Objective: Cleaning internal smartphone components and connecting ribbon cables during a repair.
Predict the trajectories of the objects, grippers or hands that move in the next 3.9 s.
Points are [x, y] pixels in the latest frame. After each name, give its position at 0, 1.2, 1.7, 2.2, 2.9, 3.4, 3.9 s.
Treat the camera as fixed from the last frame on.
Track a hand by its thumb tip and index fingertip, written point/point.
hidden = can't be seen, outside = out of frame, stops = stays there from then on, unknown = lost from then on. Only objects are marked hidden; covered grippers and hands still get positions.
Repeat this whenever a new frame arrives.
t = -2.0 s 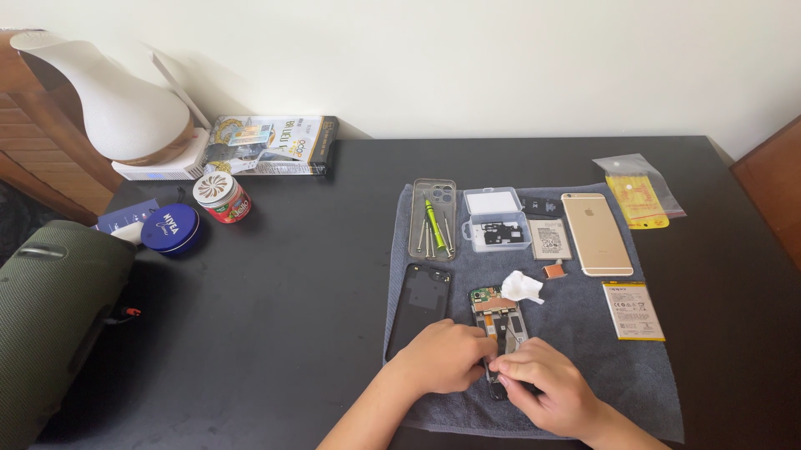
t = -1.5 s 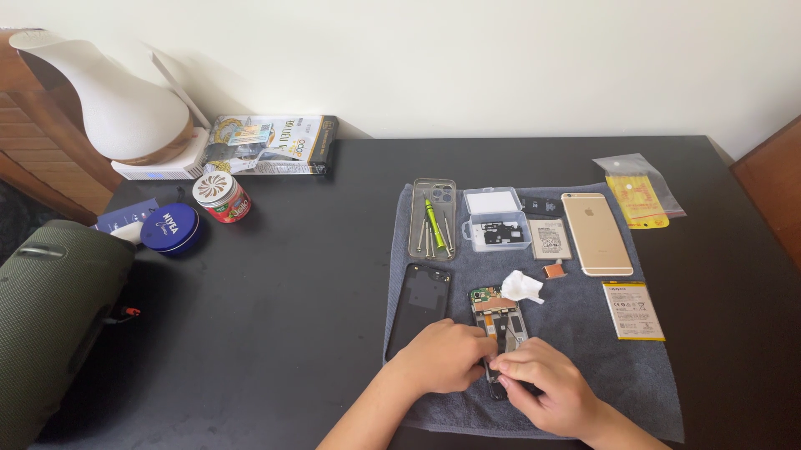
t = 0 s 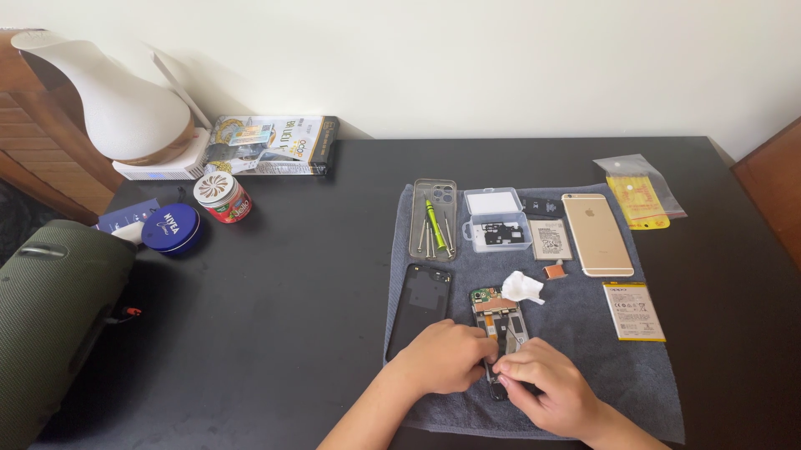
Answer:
thin dark metal tweezers: [527, 386] [528, 388] [528, 391] [529, 390] [555, 325] [560, 296] [567, 322]
right hand: [502, 377]/[501, 371] [503, 378]/[501, 374] [503, 380]/[501, 378] [502, 379]/[501, 377] [566, 320]/[570, 311] [568, 308]/[585, 321] [573, 342]/[591, 344]

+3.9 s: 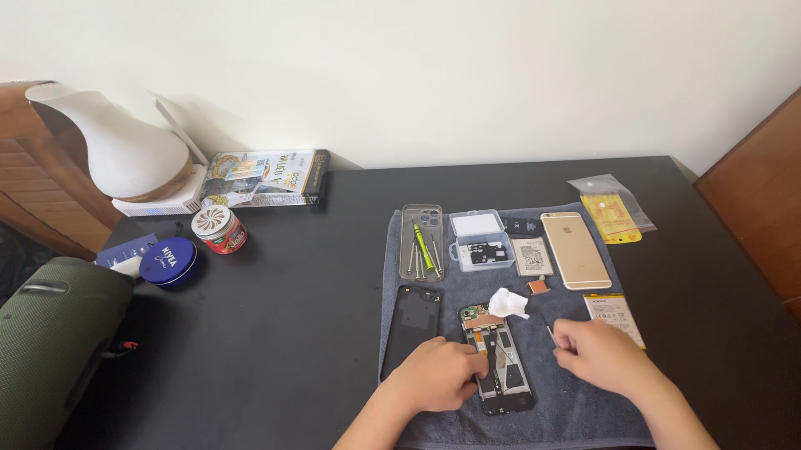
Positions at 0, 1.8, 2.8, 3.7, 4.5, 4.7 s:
left hand: [468, 383]/[475, 381] [488, 359]/[497, 325] [469, 351]/[459, 360] [472, 366]/[468, 361] [467, 357]/[463, 357] [465, 354]/[463, 356]
right hand: [561, 354]/[577, 355] [539, 352]/[556, 353] [545, 346]/[563, 347] [552, 357]/[567, 362] stops

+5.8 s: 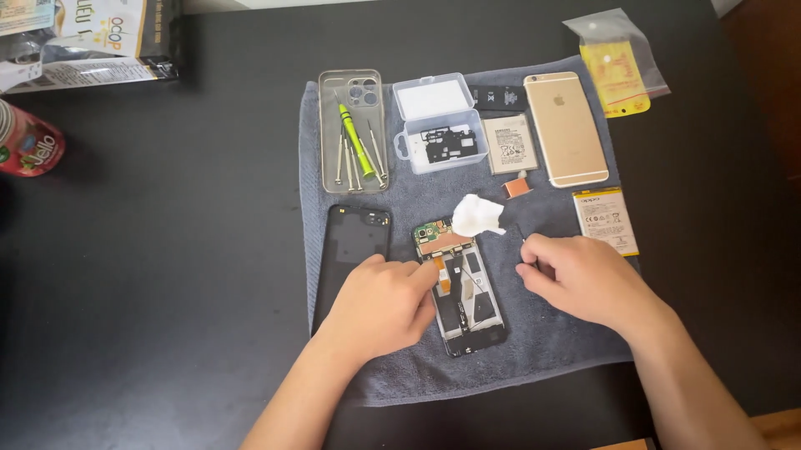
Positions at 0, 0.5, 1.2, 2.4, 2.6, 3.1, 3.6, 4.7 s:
thin dark metal tweezers: [524, 240] [525, 239] [526, 243] [525, 240] [527, 243] [529, 247] [532, 256] [533, 262]
left hand: [414, 294]/[410, 298] [417, 295]/[414, 297] [417, 295]/[413, 297] [418, 296]/[415, 297] [420, 299]/[418, 297] [419, 299]/[416, 300] [416, 298]/[413, 299] [393, 153]/[408, 157]

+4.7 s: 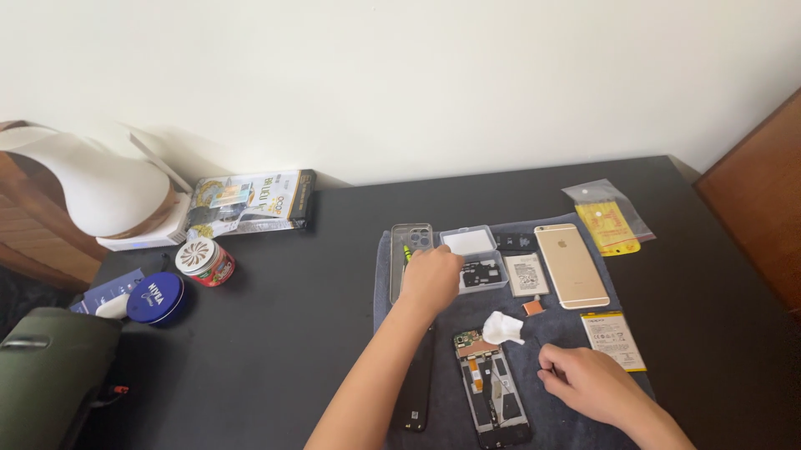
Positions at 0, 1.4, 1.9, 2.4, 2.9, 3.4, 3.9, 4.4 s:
black plastic motherboard cover: [481, 274] [481, 274] [481, 274] [481, 274] [482, 275] [485, 265] [476, 254] [482, 264]
left hand: [438, 276]/[449, 279] [442, 265]/[449, 265] [442, 271]/[451, 273] [443, 275]/[452, 278] [463, 277]/[459, 272] [465, 268]/[470, 269] [457, 257]/[458, 260] [469, 264]/[467, 265]

